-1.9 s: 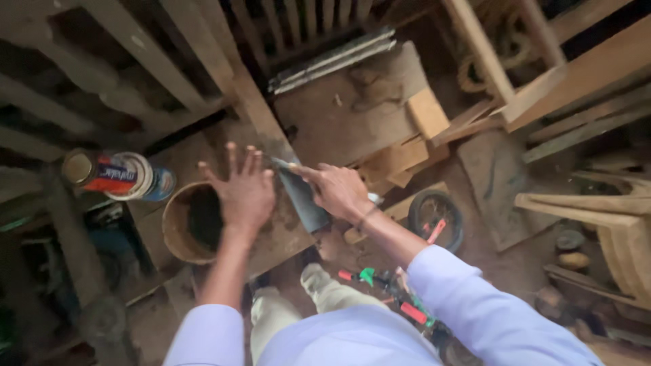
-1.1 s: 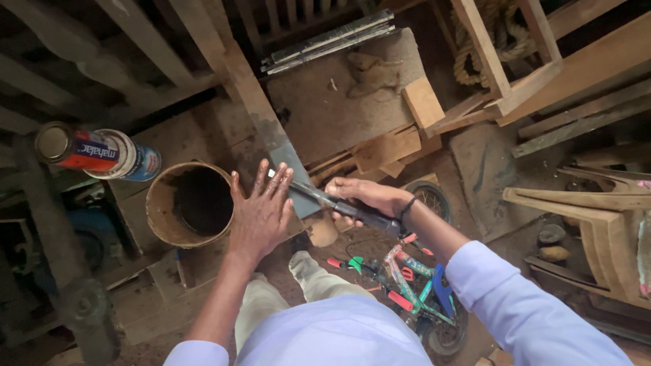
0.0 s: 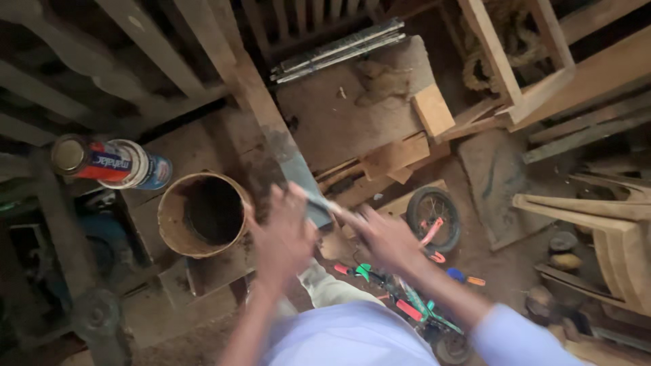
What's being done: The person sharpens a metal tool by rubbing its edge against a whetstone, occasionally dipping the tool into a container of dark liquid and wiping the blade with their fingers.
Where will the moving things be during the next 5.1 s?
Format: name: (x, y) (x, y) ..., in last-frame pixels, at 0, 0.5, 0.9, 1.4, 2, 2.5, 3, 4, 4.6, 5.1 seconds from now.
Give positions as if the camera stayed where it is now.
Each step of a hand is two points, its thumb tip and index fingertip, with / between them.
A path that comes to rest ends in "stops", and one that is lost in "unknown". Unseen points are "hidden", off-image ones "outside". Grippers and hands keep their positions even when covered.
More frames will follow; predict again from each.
metal chisel with dark handle: (356, 222) (371, 236) (350, 220) (338, 201) (359, 221) (333, 197) (326, 176) (330, 191) (318, 189) (331, 205)
left hand: (308, 223)/(297, 189) (313, 231)/(302, 199) (300, 221)/(289, 188) (292, 203)/(284, 172) (304, 219)/(296, 188) (282, 199)/(276, 167) (277, 182)/(271, 147) (287, 202)/(281, 164) (276, 202)/(270, 165) (298, 222)/(284, 179)
right hand: (357, 241)/(334, 208) (364, 247)/(339, 215) (355, 235)/(328, 203) (343, 219)/(321, 188) (360, 235)/(335, 205) (338, 214)/(314, 182) (332, 198)/(308, 165) (336, 210)/(318, 181) (330, 210)/(309, 180) (347, 230)/(325, 199)

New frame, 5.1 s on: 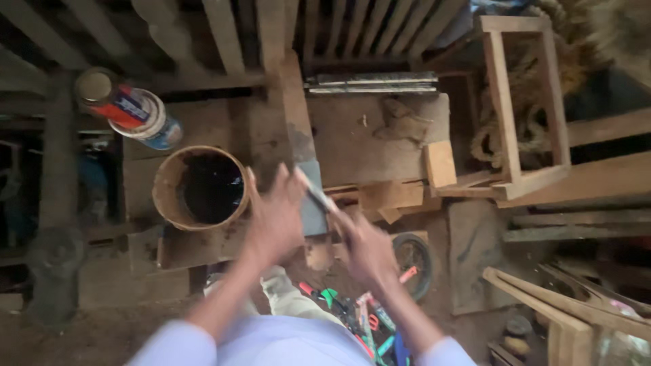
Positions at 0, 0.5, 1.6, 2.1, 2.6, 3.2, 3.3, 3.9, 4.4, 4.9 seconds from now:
metal chisel with dark handle: (338, 218) (346, 250) (350, 248) (312, 208) (223, 238) (217, 247) (220, 248) (240, 247) (283, 248) (353, 234)
left hand: (302, 226)/(299, 181) (300, 243)/(303, 206) (309, 241)/(308, 198) (254, 152)/(250, 133) (158, 204)/(165, 183) (158, 199)/(165, 194) (156, 199)/(166, 195) (164, 200)/(178, 192) (165, 182)/(183, 180) (295, 224)/(306, 195)
right hand: (346, 245)/(334, 211) (347, 267)/(336, 236) (355, 261)/(338, 226) (298, 184)/(289, 154) (220, 244)/(199, 208) (216, 257)/(199, 221) (219, 257)/(202, 221) (243, 245)/(219, 229) (287, 250)/(271, 224) (353, 246)/(343, 220)

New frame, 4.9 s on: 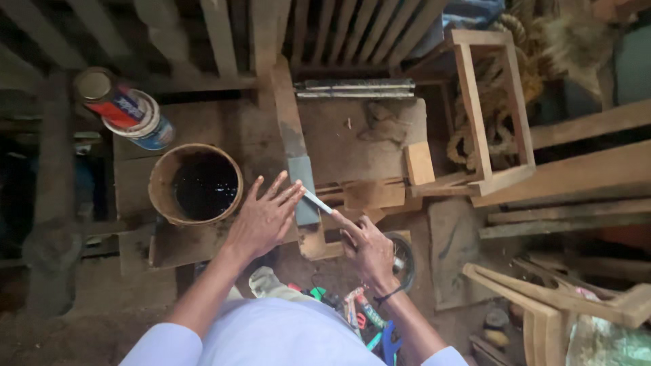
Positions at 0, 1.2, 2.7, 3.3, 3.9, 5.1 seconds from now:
metal chisel with dark handle: (344, 224) (347, 241) (328, 187) (333, 207) (337, 216) (348, 210)
left hand: (291, 214)/(300, 186) (305, 232)/(310, 194) (296, 180)/(292, 148) (305, 202)/(300, 171) (295, 215)/(300, 176) (291, 173)/(282, 144)
right hand: (344, 236)/(335, 211) (347, 256)/(333, 223) (330, 211)/(313, 175) (334, 223)/(320, 194) (338, 241)/(326, 202) (345, 199)/(333, 169)

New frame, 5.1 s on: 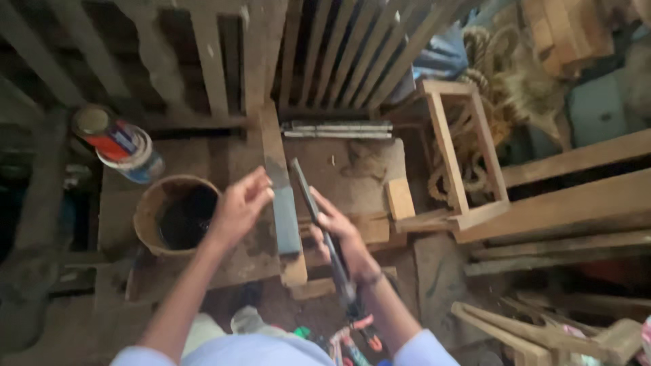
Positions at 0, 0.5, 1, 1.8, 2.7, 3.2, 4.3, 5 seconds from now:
metal chisel with dark handle: (324, 232) (289, 260) (234, 268) (197, 224) (189, 218) (216, 236) (310, 257) (307, 250)
left hand: (271, 195)/(264, 168) (260, 199)/(263, 187) (184, 172)/(196, 183) (171, 158)/(184, 170) (182, 226)/(191, 209) (203, 184)/(208, 183) (295, 242)/(298, 218) (299, 245)/(305, 214)
right hand: (322, 221)/(312, 193) (297, 245)/(270, 217) (224, 243)/(212, 219) (191, 204)/(185, 198) (209, 204)/(186, 213) (227, 222)/(212, 240) (324, 259)/(306, 254) (323, 257)/(307, 244)

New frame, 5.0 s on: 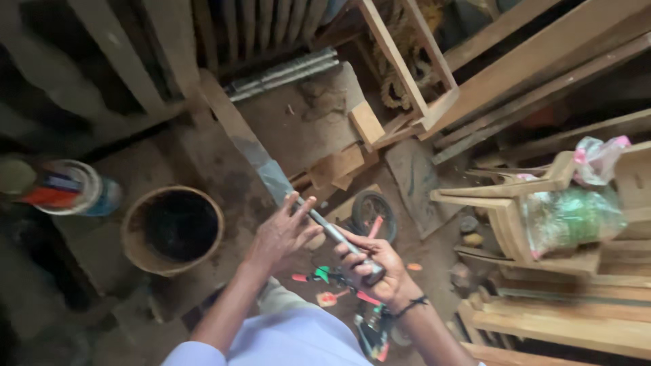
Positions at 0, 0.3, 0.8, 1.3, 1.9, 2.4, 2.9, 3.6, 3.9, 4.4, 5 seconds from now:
metal chisel with dark handle: (332, 232) (326, 231) (331, 247) (334, 257) (340, 238) (353, 250) (337, 249) (336, 231) (327, 225) (312, 202) (322, 212)
left hand: (321, 231)/(312, 198) (312, 232)/(309, 206) (316, 242)/(312, 213) (311, 251)/(306, 219) (317, 229)/(313, 199) (331, 245)/(329, 214) (321, 242)/(314, 211) (315, 234)/(311, 205) (305, 229)/(308, 203) (294, 205)/(291, 183) (306, 211)/(297, 185)
right hand: (351, 233)/(330, 228) (348, 235)/(327, 225) (352, 246)/(330, 235) (352, 250)/(328, 241) (362, 234)/(337, 225) (374, 246)/(350, 237) (354, 247)/(334, 236) (344, 236)/(327, 223) (345, 224)/(327, 217) (328, 204)/(313, 202) (340, 212)/(321, 209)

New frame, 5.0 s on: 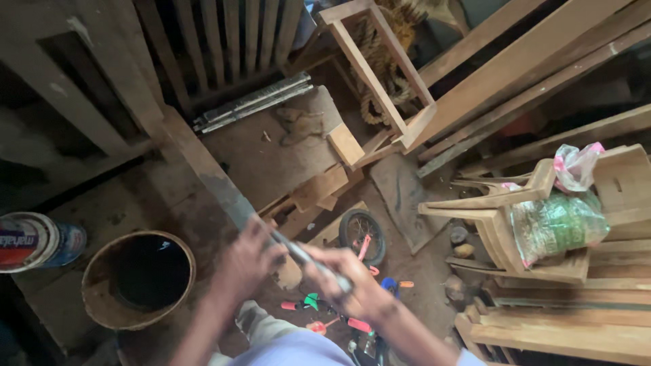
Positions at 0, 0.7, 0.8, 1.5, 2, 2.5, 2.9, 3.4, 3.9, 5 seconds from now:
metal chisel with dark handle: (299, 251) (319, 282) (326, 288) (294, 245) (304, 262) (320, 286) (321, 285) (296, 259) (267, 228) (299, 301)
left hand: (283, 250)/(274, 222) (296, 281)/(293, 262) (300, 280)/(294, 256) (275, 250)/(279, 240) (278, 267)/(282, 252) (297, 282)/(291, 256) (293, 273)/(289, 248) (269, 258)/(272, 236) (235, 212)/(222, 179) (223, 225)/(239, 239)
right hand: (317, 253)/(297, 250) (330, 277)/(313, 275) (340, 288)/(316, 279) (312, 248)/(292, 244) (320, 268)/(297, 257) (330, 281)/(307, 272) (333, 284)/(311, 276) (309, 258)/(290, 254) (284, 228)/(260, 221) (337, 315)/(298, 284)

